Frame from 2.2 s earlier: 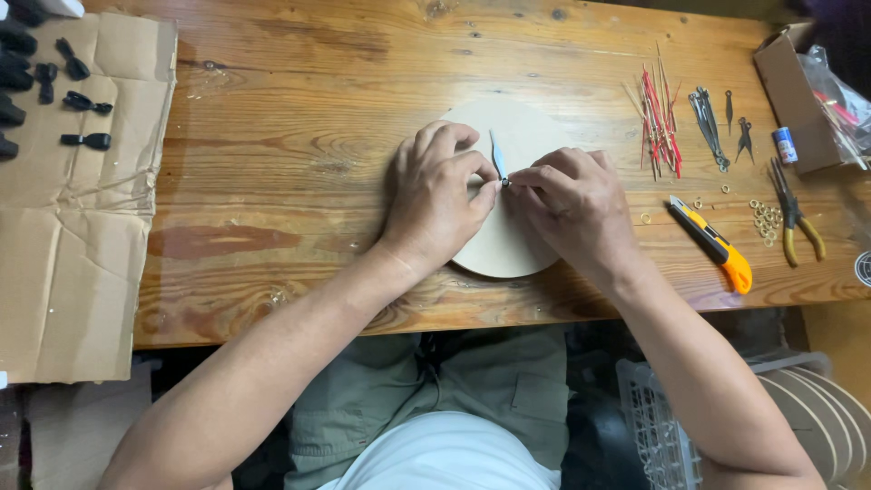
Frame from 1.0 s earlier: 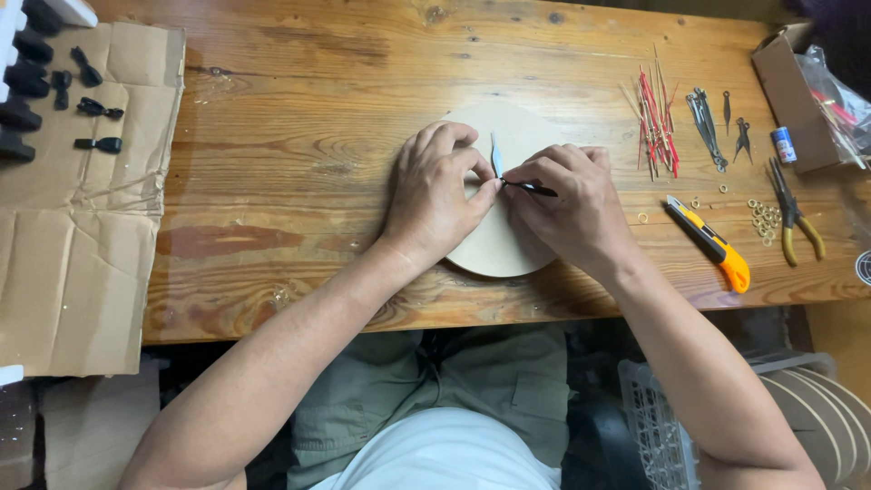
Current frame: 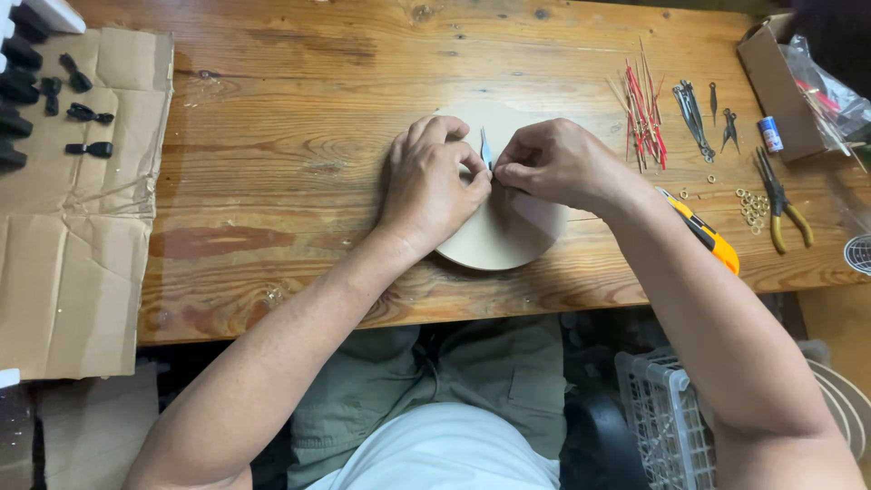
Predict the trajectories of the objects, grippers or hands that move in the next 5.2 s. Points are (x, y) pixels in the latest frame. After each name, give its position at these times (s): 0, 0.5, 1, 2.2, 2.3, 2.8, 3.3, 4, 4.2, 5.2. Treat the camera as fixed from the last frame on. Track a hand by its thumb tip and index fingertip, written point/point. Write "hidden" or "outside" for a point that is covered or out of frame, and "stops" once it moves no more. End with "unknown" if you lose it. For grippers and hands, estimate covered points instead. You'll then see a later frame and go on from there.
long black minute hand: (517, 189) (527, 194) (528, 197) (528, 196) (528, 196) (530, 198) (529, 198) (530, 201) stops
right hand: (500, 176)/(502, 176) (496, 171)/(505, 173) (496, 171)/(508, 175) (506, 171)/(513, 182) (506, 172)/(513, 183) (506, 172)/(529, 181) (504, 173)/(526, 182) (503, 170)/(524, 183) (503, 170)/(524, 183) (502, 176)/(507, 182)

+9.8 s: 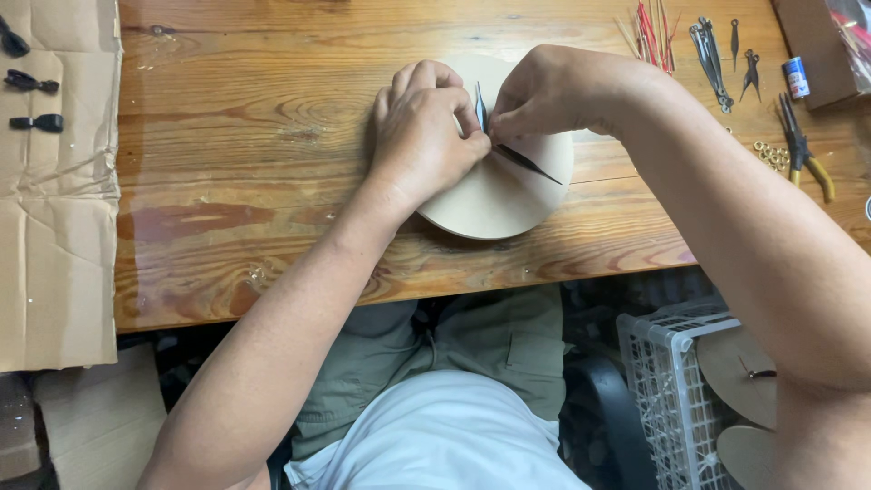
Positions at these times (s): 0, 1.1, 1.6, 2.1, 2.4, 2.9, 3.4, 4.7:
long black minute hand: (524, 161) (516, 162) (526, 149) (523, 138) (521, 136) (528, 132) hidden (526, 143)
short shiny hour hand: (480, 109) (480, 109) (486, 116) (493, 120) (495, 121) hidden hidden (518, 139)
left hand: (482, 140)/(472, 144) (473, 151)/(467, 140) (472, 157)/(463, 144) (472, 155)/(468, 145) (469, 148)/(470, 139) (481, 140)/(476, 131) (481, 142)/(468, 147) (480, 149)/(458, 132)
right hand: (499, 134)/(510, 143) (489, 157)/(498, 144) (503, 150)/(498, 141) (515, 142)/(519, 130) (508, 146)/(513, 133) (494, 140)/(496, 133) (501, 133)/(500, 133) (498, 132)/(487, 137)

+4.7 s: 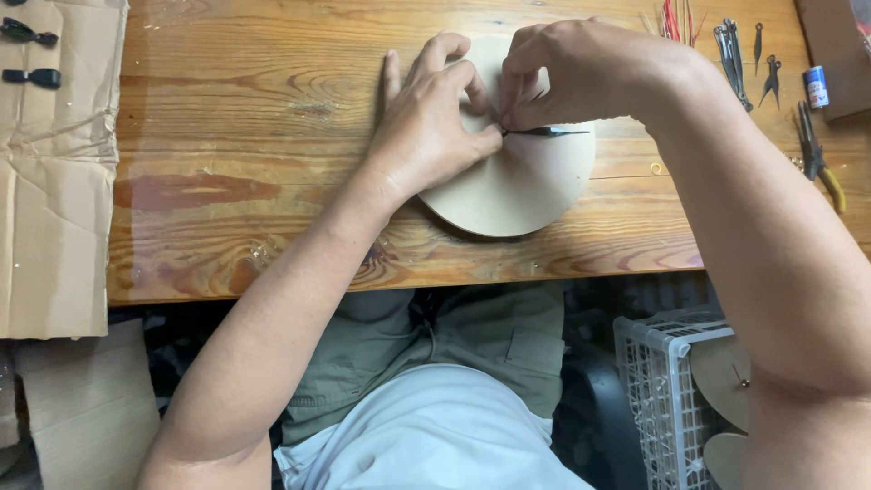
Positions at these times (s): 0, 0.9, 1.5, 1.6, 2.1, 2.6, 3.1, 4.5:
long black minute hand: (547, 132) (548, 139) (549, 146) (549, 146) (552, 149) (545, 156) (545, 157) (550, 128)
left hand: (498, 137)/(476, 118) (497, 134)/(475, 97) (498, 127)/(484, 96) (481, 122)/(480, 95) (510, 163)/(499, 130) (499, 160)/(505, 130) (499, 158)/(501, 133) (490, 156)/(505, 125)
right hand: (519, 119)/(506, 125) (513, 126)/(507, 115) (538, 102)/(522, 99) (545, 115)/(541, 89) (560, 163)/(571, 139) (559, 165)/(565, 151) (561, 160)/(566, 155) (566, 124)/(584, 116)

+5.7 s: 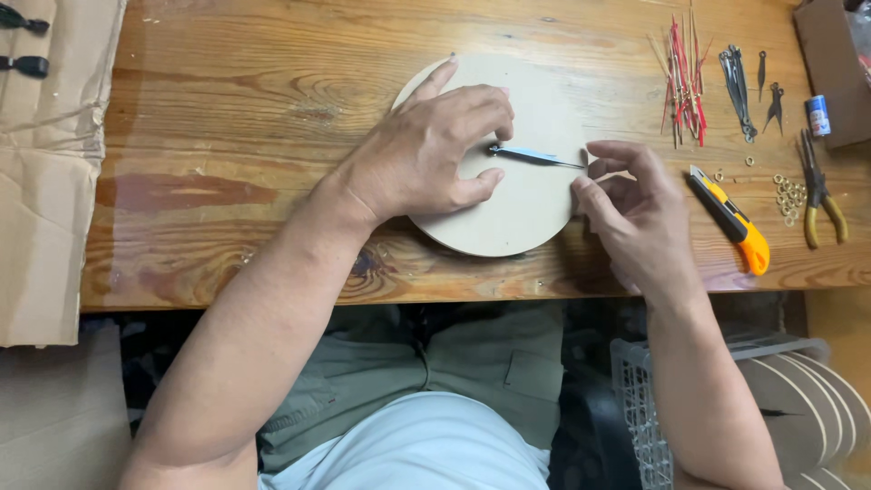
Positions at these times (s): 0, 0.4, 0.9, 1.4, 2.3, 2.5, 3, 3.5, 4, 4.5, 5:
left hand: (497, 179)/(499, 146) (509, 168)/(499, 146) (513, 163)/(500, 147) (515, 156)/(501, 148) (524, 149)/(511, 151) (525, 147)/(513, 150) (526, 151)/(514, 151) (524, 162)/(514, 152) (492, 147)/(495, 140) stops
right hand: (578, 181)/(588, 151) (570, 169)/(574, 160) (569, 160)/(582, 158) (576, 154)/(585, 152) (579, 150)/(584, 147) (563, 156)/(573, 134) (547, 154)/(550, 144) stops

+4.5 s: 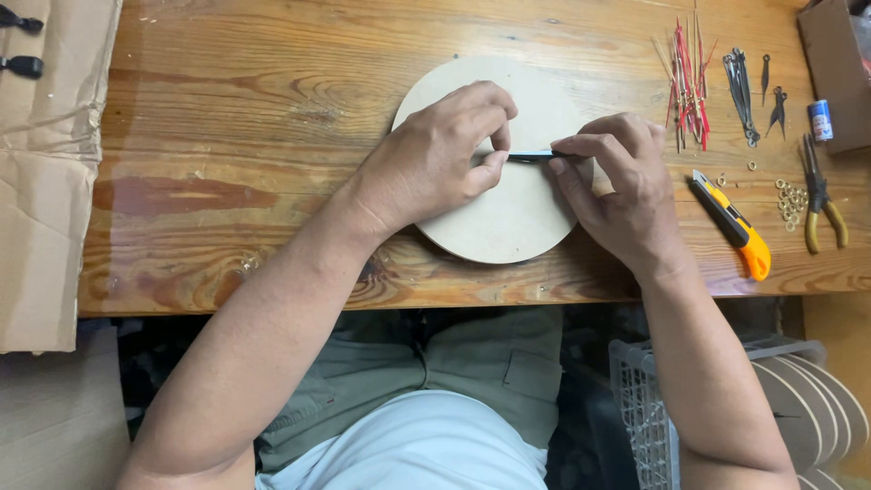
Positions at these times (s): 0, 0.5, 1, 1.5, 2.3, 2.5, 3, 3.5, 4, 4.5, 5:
round wooden clock face: (493, 159) (493, 159) (493, 159) (493, 159) (493, 159) (493, 159) (493, 159) (493, 159) (504, 156) (532, 129) (525, 127)
long black minute hand: (540, 157) (540, 154) (540, 154) (542, 153) (545, 156) (548, 158) (544, 159) (565, 146) (565, 146) (565, 146) (601, 123)
left hand: (494, 154)/(495, 153) (496, 153)/(493, 155) (494, 155)/(494, 155) (493, 154)/(493, 154) (494, 156)/(497, 151) (496, 155)/(499, 150) (496, 152)/(497, 150) (492, 150)/(497, 142) (508, 138)/(495, 123) (495, 152)/(513, 95) (462, 148)/(501, 89)
right hand: (553, 158)/(557, 146) (554, 156)/(557, 145) (557, 156)/(558, 146) (556, 154)/(558, 143) (563, 165)/(567, 145) (570, 165)/(575, 147) (575, 166)/(582, 139) (598, 175)/(611, 136) (601, 162)/(599, 131) (631, 154)/(625, 105) (649, 155)/(646, 105)

